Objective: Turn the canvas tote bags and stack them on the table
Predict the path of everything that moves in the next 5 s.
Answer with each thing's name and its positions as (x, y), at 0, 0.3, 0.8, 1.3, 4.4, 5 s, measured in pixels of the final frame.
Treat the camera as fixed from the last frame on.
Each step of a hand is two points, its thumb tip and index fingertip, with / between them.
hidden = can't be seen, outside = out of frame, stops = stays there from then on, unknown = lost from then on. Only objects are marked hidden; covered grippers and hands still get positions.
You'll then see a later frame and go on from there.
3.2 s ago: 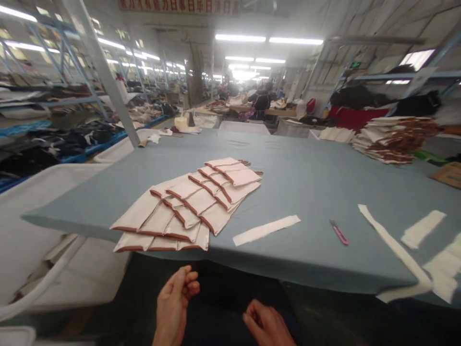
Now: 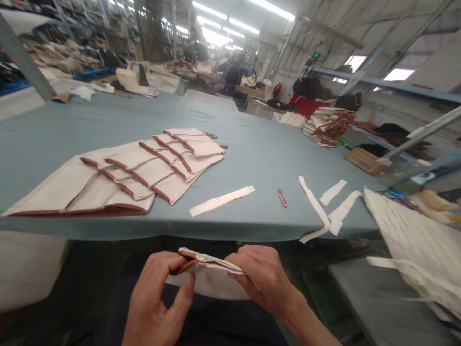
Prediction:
cream canvas tote bag with brown trim: (209, 277) (204, 279) (209, 302) (216, 311) (188, 290) (188, 290)
left hand: (188, 272)/(189, 270) (198, 275)/(196, 287) (200, 290)/(198, 304) (199, 294)/(196, 309) (169, 264)/(164, 295) (174, 260)/(175, 279)
right hand: (227, 270)/(224, 270) (212, 284)/(217, 284) (185, 307)/(208, 286) (189, 301)/(210, 292) (196, 220)/(202, 214) (198, 211)/(199, 214)

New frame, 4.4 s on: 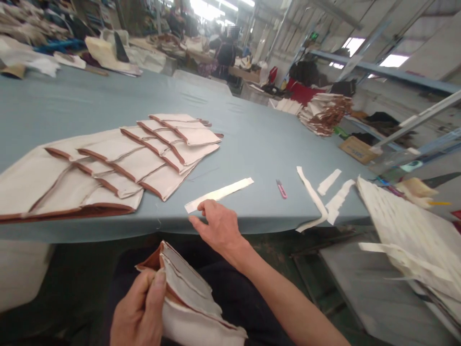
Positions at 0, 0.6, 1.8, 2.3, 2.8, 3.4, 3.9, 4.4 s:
cream canvas tote bag with brown trim: (187, 298) (188, 297) (203, 283) (195, 278) (196, 269) (208, 283) (229, 319) (222, 326)
white fabric strip: (220, 193) (219, 193) (219, 191) (228, 187) (281, 168) (264, 189) (234, 269) (203, 272)
left hand: (163, 272)/(160, 305) (169, 266)/(172, 285) (201, 215)/(197, 201) (206, 212)/(205, 199) (206, 211)/(205, 199) (213, 218)/(209, 205) (240, 276)/(237, 242) unknown
right hand: (192, 217)/(198, 211) (194, 207)/(195, 210) (236, 177)/(232, 182) (250, 166)/(245, 167) (299, 142)/(294, 145) (273, 147)/(268, 171) (250, 190)/(251, 215) (238, 241)/(237, 255)

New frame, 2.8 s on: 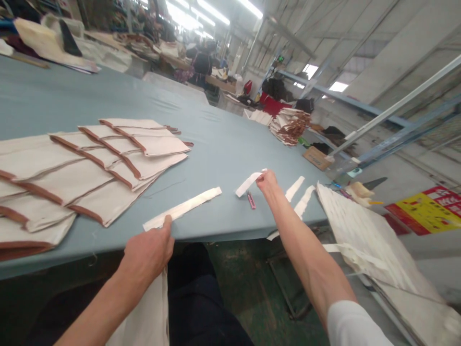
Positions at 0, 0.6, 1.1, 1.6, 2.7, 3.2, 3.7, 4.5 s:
cream canvas tote bag with brown trim: (146, 312) (158, 332) outside outside outside outside outside outside
white fabric strip: (251, 180) (221, 210) (184, 312) (143, 325) (116, 338) (145, 319) outside outside
left hand: (166, 235)/(167, 219) (169, 245)/(169, 228) (183, 332)/(188, 279) unknown
right hand: (265, 155)/(261, 158) (227, 168)/(218, 196) (206, 213)/(206, 243) (188, 279)/(193, 291) (113, 333)/outside (142, 302)/(140, 328) outside outside

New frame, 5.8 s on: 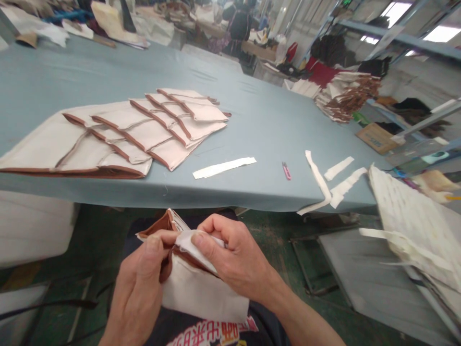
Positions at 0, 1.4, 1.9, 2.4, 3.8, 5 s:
cream canvas tote bag with brown trim: (194, 279) (180, 277) (179, 280) (180, 278) (206, 293) (203, 289)
white fabric strip: (194, 245) (189, 269) (187, 269) (189, 265) (216, 321) (227, 315)
left hand: (163, 232)/(185, 248) (153, 246)/(184, 269) (154, 250)/(183, 269) (180, 257)/(177, 278) (189, 288)/(194, 289) (192, 273)/(195, 285)
right hand: (190, 236)/(197, 249) (185, 267)/(195, 281) (183, 265)/(192, 280) (182, 269)/(196, 276) (201, 277)/(209, 282) (202, 269)/(216, 278)

